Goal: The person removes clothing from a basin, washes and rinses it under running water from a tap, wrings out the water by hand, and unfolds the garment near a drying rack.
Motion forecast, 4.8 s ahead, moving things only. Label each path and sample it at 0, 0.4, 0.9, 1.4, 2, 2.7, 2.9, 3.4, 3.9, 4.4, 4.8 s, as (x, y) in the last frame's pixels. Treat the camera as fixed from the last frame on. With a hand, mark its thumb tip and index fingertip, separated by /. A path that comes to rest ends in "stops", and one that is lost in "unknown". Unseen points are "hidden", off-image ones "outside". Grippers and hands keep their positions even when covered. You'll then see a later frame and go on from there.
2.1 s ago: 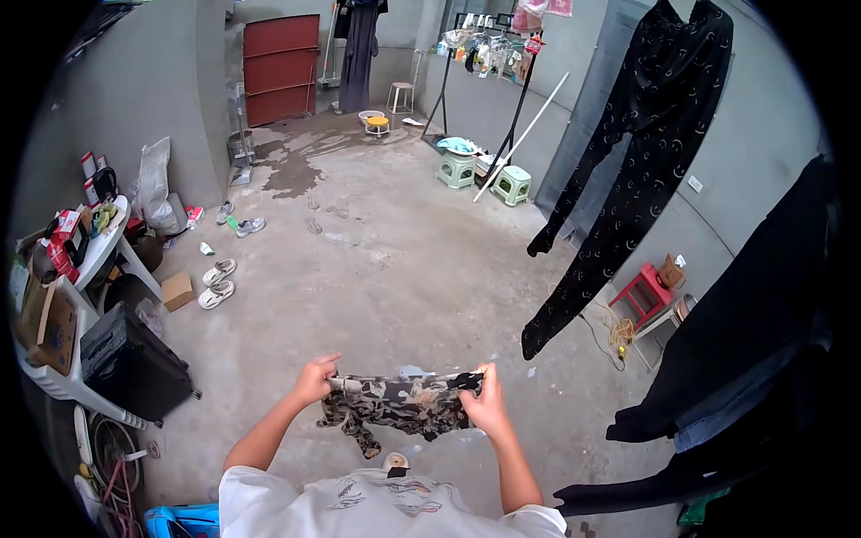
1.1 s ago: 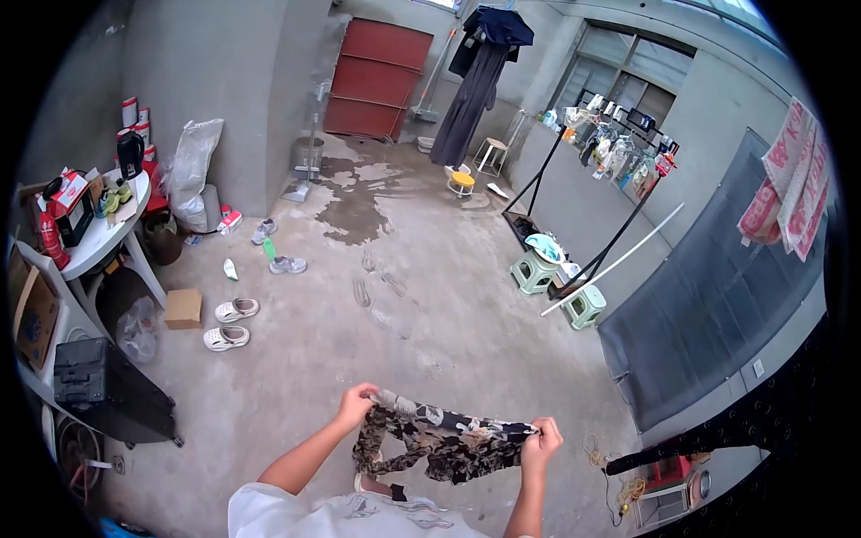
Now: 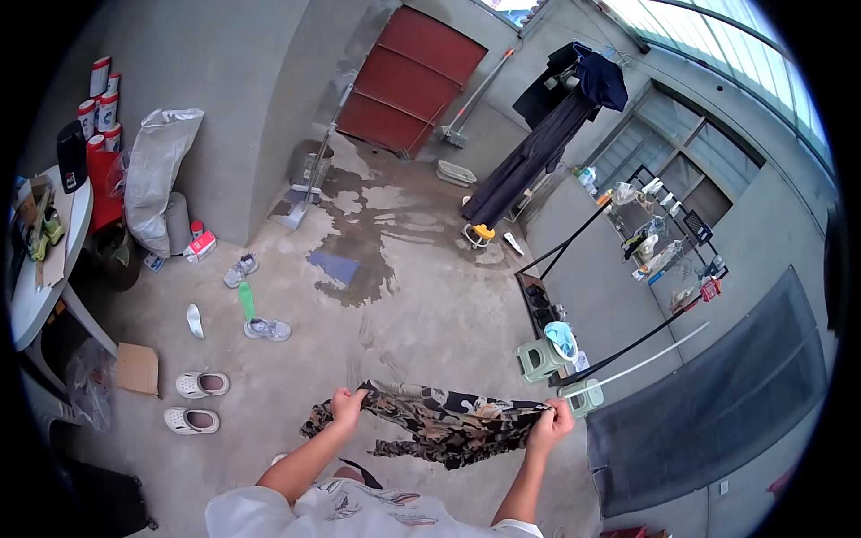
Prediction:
black floral patterned pants: (451, 422) (419, 319) (430, 254) (438, 277) (451, 307) (478, 272) (486, 250) (480, 256) (486, 276) (505, 331) (509, 393)
left hand: (362, 394)/(351, 397) (356, 310)/(367, 319) (376, 231)/(371, 230) (388, 263)/(389, 259) (425, 331)/(425, 329) (464, 232)/(462, 223) (477, 203)/(486, 198) (468, 206)/(467, 205) (462, 252)/(461, 248) (444, 346)/(450, 330) (473, 356)/(478, 351)
right hand: (550, 410)/(545, 407) (493, 292)/(490, 291) (497, 262)/(495, 261) (496, 263)/(496, 265) (491, 265)/(494, 262) (546, 320)/(549, 321) (566, 306)/(569, 307) (559, 269)/(562, 273) (549, 250)/(545, 252) (575, 316)/(572, 315) (597, 417)/(596, 418)

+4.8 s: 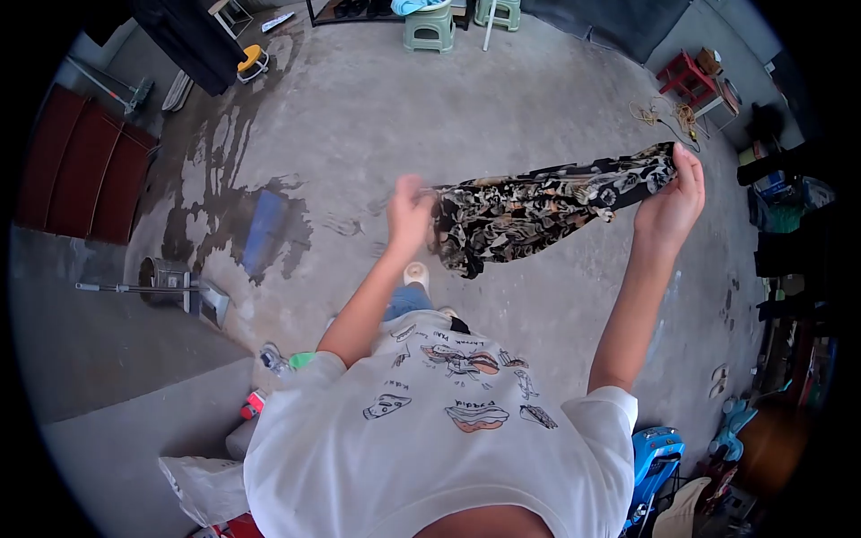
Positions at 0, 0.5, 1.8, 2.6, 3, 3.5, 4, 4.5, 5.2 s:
black floral patterned pants: (531, 213) (577, 78) outside outside outside outside outside outside outside
left hand: (429, 197)/(423, 187) (502, 6)/(502, 1) outside outside outside outside outside outside outside
right hand: (679, 145)/(679, 149) (638, 95)/(662, 95) outside outside outside outside outside outside outside

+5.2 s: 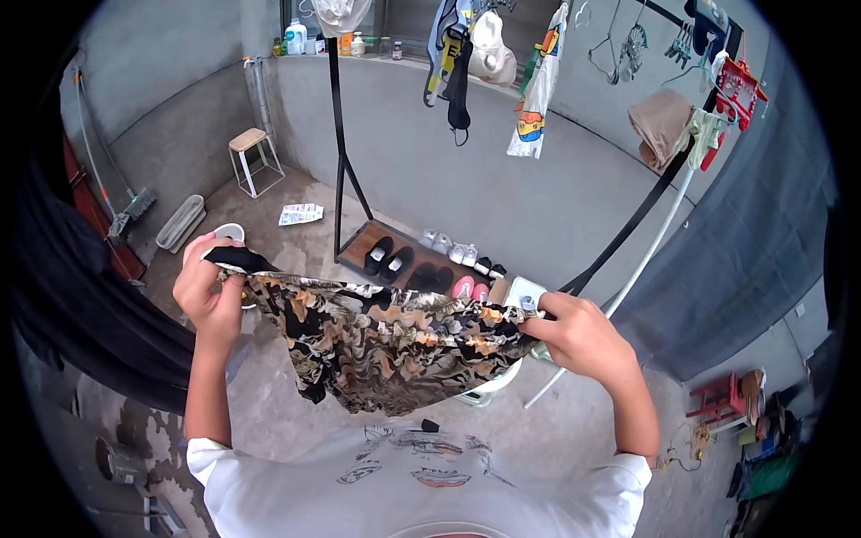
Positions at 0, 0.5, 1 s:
black floral patterned pants: (383, 339) (372, 328) (343, 333)
left hand: (237, 269)/(235, 257) (217, 251)/(225, 237) (197, 268)/(196, 282)
right hand: (548, 335)/(534, 328) (530, 351)/(549, 338) (509, 339)/(514, 324)

